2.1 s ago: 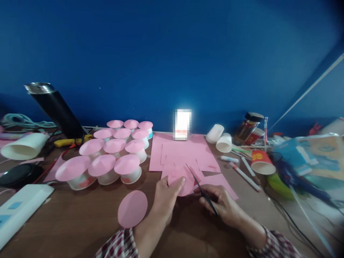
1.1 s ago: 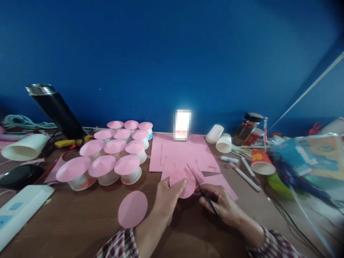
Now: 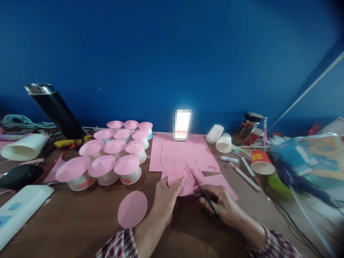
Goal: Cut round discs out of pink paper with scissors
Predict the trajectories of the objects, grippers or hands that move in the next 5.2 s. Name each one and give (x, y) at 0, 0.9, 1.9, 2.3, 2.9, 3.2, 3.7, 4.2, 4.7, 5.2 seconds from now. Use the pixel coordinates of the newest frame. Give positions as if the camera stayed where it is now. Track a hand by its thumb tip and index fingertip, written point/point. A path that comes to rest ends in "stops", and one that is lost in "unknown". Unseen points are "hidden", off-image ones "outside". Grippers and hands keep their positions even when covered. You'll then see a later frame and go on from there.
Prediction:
black-handled scissors: (202, 191) (203, 191) (203, 192) (202, 191) (202, 191) (203, 191) (202, 191) (202, 191) (203, 191) (214, 178)
pink paper disc: (181, 181) (182, 183) (180, 181) (181, 181) (182, 181) (182, 181) (180, 180) (179, 179) (177, 177) (176, 177)
right hand: (198, 199)/(194, 195) (199, 198)/(195, 195) (198, 199)/(195, 196) (198, 197)/(194, 194) (198, 197)/(194, 194) (198, 198)/(195, 196) (198, 199)/(194, 195) (199, 198)/(195, 196) (199, 197)/(196, 196) (211, 179)/(205, 173)

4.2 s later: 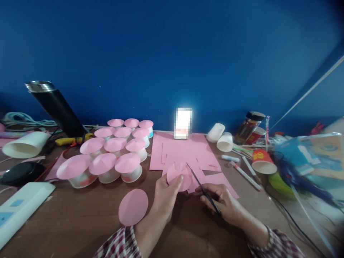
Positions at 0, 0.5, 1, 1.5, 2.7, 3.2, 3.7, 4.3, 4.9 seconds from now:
black-handled scissors: (203, 190) (203, 190) (216, 176) (211, 178) (205, 185) (195, 200) (199, 223) (205, 256) (197, 204)
pink paper disc: (180, 177) (178, 176) (176, 175) (188, 187) (130, 202) (142, 215) stops
left hand: (183, 175)/(183, 173) (181, 174)/(183, 173) (180, 174)/(181, 171) (189, 187)/(188, 182) (133, 212)/(124, 189) (137, 223)/(134, 199) (162, 243)/(162, 221) (203, 230)/(204, 235) (143, 199)/(140, 185)
right hand: (199, 197)/(196, 195) (199, 195)/(196, 194) (212, 178)/(205, 172) (204, 183)/(201, 175) (200, 191)/(198, 180) (194, 210)/(200, 202) (194, 231)/(201, 222) outside (204, 214)/(197, 202)

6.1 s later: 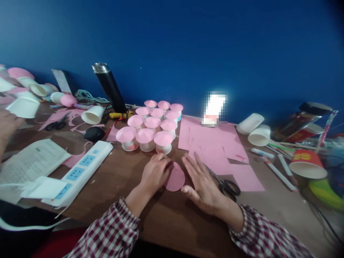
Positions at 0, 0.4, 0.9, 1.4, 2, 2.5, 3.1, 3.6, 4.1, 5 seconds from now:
pink paper disc: (174, 176) (174, 177) (174, 177) (173, 177) (174, 177) (174, 177) (176, 177) (177, 177) (178, 181) (242, 134)
left hand: (171, 164)/(173, 163) (171, 164)/(173, 163) (170, 165)/(173, 164) (171, 165)/(173, 163) (171, 164)/(173, 163) (172, 165)/(173, 163) (173, 165)/(173, 161) (176, 173)/(171, 163) (173, 172)/(173, 165) (239, 134)/(226, 127)
right hand: (179, 192)/(181, 162) (173, 197)/(179, 162) (175, 211)/(178, 166) (177, 214)/(177, 168) (194, 175)/(187, 175) (183, 228)/(177, 177) (199, 194)/(194, 193) (190, 201)/(186, 196) (189, 202)/(185, 198) (186, 206)/(191, 204)

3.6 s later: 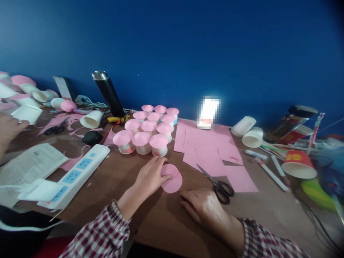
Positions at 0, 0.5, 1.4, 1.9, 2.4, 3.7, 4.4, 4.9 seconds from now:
pink paper disc: (171, 178) (171, 183) (232, 138) stops
white glue stick: (256, 155) (256, 155) (256, 155) (256, 155) (256, 155) (254, 149) (235, 147) (197, 148)
left hand: (171, 175)/(167, 165) (168, 175)/(168, 167) (233, 137)/(220, 130) (205, 146)/(202, 142) (202, 157)/(202, 148) (204, 160)/(203, 151) (207, 159)/(207, 150) (200, 151)/(200, 146)
right hand: (184, 202)/(181, 198) (184, 204)/(180, 199) (181, 207)/(186, 206) (191, 203)/(182, 200) (229, 173)/(223, 167) (255, 157)/(254, 156) (235, 153)/(234, 154) (212, 147)/(210, 144)

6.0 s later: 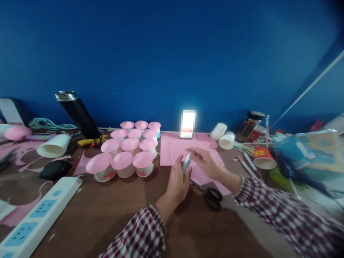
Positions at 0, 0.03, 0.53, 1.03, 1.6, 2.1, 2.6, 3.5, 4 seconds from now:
white glue stick: (187, 163) (190, 159) hidden hidden hidden (234, 158) stops
pink paper scrap: (213, 161) (213, 161) (213, 161) (213, 161) (214, 160) (254, 215) hidden hidden hidden
left hand: (187, 167)/(184, 157) (188, 168)/(183, 156) (185, 165)/(183, 157) (186, 166)/(185, 158) (187, 166)/(186, 159) (180, 162)/(182, 158) (177, 161)/(178, 158) (179, 161)/(180, 159) (180, 162)/(181, 159)
right hand: (191, 152)/(186, 147) (195, 150)/(190, 145) (222, 157)/(222, 156) (222, 157)/(222, 160) (220, 164)/(221, 168) (246, 191)/(248, 196) unknown

